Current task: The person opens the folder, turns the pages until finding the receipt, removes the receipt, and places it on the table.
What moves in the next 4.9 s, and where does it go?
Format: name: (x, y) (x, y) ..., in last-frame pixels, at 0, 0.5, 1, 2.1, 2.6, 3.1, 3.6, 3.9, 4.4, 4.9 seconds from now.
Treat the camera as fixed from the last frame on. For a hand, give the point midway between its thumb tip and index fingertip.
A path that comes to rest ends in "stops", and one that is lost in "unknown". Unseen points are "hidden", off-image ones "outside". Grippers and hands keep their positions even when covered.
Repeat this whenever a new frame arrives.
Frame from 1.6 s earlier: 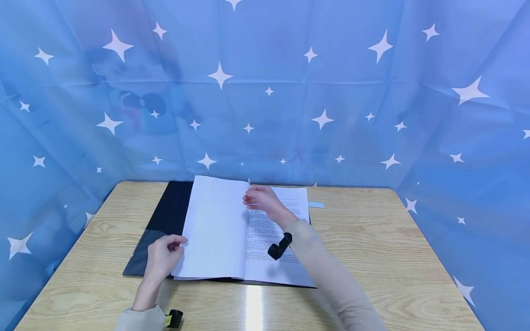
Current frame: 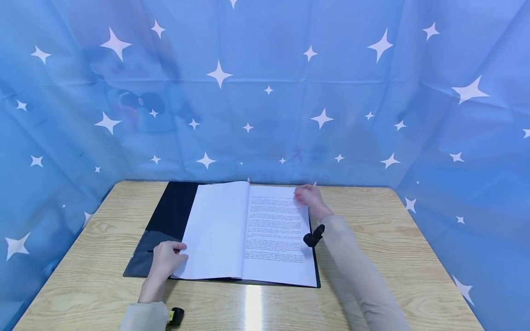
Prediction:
white printed page: (277, 234) (277, 234) (277, 233) (274, 229) (274, 228) (271, 226) (267, 224) (263, 224) (260, 223) (252, 220)
left hand: (191, 253) (190, 254) (190, 253) (190, 253) (190, 253) (190, 253) (192, 252) (193, 252) (201, 247) (211, 238)
right hand: (303, 190) (313, 186) (313, 186) (305, 194) (301, 197) (293, 196) (282, 191) (274, 189) (264, 189) (254, 187)

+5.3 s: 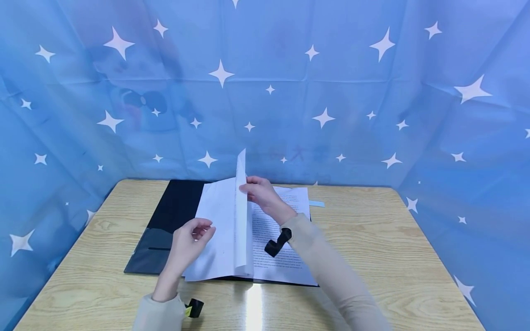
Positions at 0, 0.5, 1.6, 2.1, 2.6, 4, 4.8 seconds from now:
white printed page: (243, 219) (234, 221) (233, 224) (231, 224) (226, 223) (219, 225) (218, 228)
left hand: (219, 229) (227, 228) (222, 237) (216, 236) (205, 236) (192, 241) (195, 248)
right hand: (246, 185) (236, 189) (232, 190) (232, 188) (238, 189) (286, 190) (306, 192)

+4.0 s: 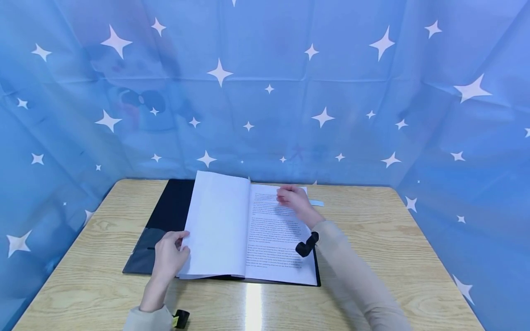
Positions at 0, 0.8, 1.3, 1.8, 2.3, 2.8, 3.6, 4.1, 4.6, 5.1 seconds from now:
white printed page: (280, 234) (280, 234) (280, 234) (280, 234) (278, 233) (279, 231) (278, 227) (277, 224) (273, 221) (269, 219)
right hand: (285, 190) (305, 191) (314, 189) (316, 188) (317, 188) (319, 187) (310, 187) (304, 187) (294, 187) (283, 183)

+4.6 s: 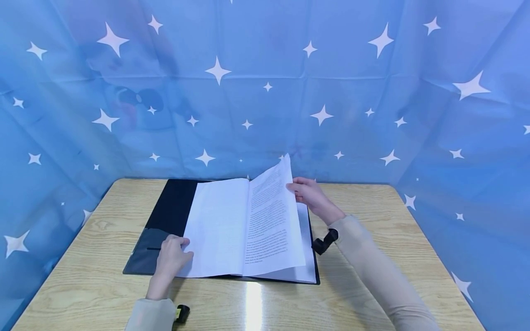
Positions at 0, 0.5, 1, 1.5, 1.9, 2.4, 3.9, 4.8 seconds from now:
white printed page: (272, 220) (268, 218) (261, 216) (249, 214) (240, 216) (232, 220) (228, 224) (220, 223)
left hand: (195, 249) (195, 249) (196, 250) (203, 245) (209, 234) (212, 227) (211, 233) (197, 232)
right hand: (292, 185) (282, 182) (270, 179) (257, 180) (249, 181) (239, 183) (229, 188) (242, 190)

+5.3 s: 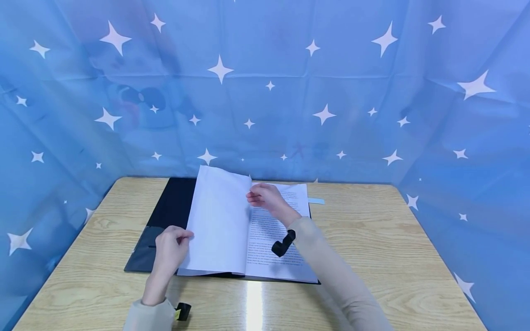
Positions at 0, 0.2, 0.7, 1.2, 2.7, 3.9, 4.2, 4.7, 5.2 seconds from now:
white printed page: (274, 231) (274, 231) (274, 231) (274, 231) (278, 230) (277, 225) (275, 222) (274, 219) (269, 216)
left hand: (195, 238) (194, 239) (194, 244) (198, 248) stops
right hand: (257, 191) (263, 190) (278, 191) (293, 191) (313, 185) (311, 182) (308, 183) (301, 184) (291, 182)

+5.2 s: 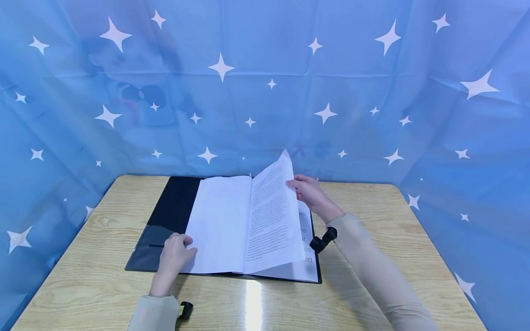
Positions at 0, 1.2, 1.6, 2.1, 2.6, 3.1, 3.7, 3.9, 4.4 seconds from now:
white printed page: (272, 217) (247, 214) (237, 218) (232, 221) (230, 222) (229, 220) (224, 218) (223, 219) (219, 220)
left hand: (198, 248) (205, 244) (212, 233) (217, 227) (218, 231) (212, 230) (204, 231) (201, 231) (193, 231)
right hand: (292, 181) (257, 180) (247, 181) (238, 183) (233, 185) (233, 184) (239, 185) (242, 185) (252, 186)

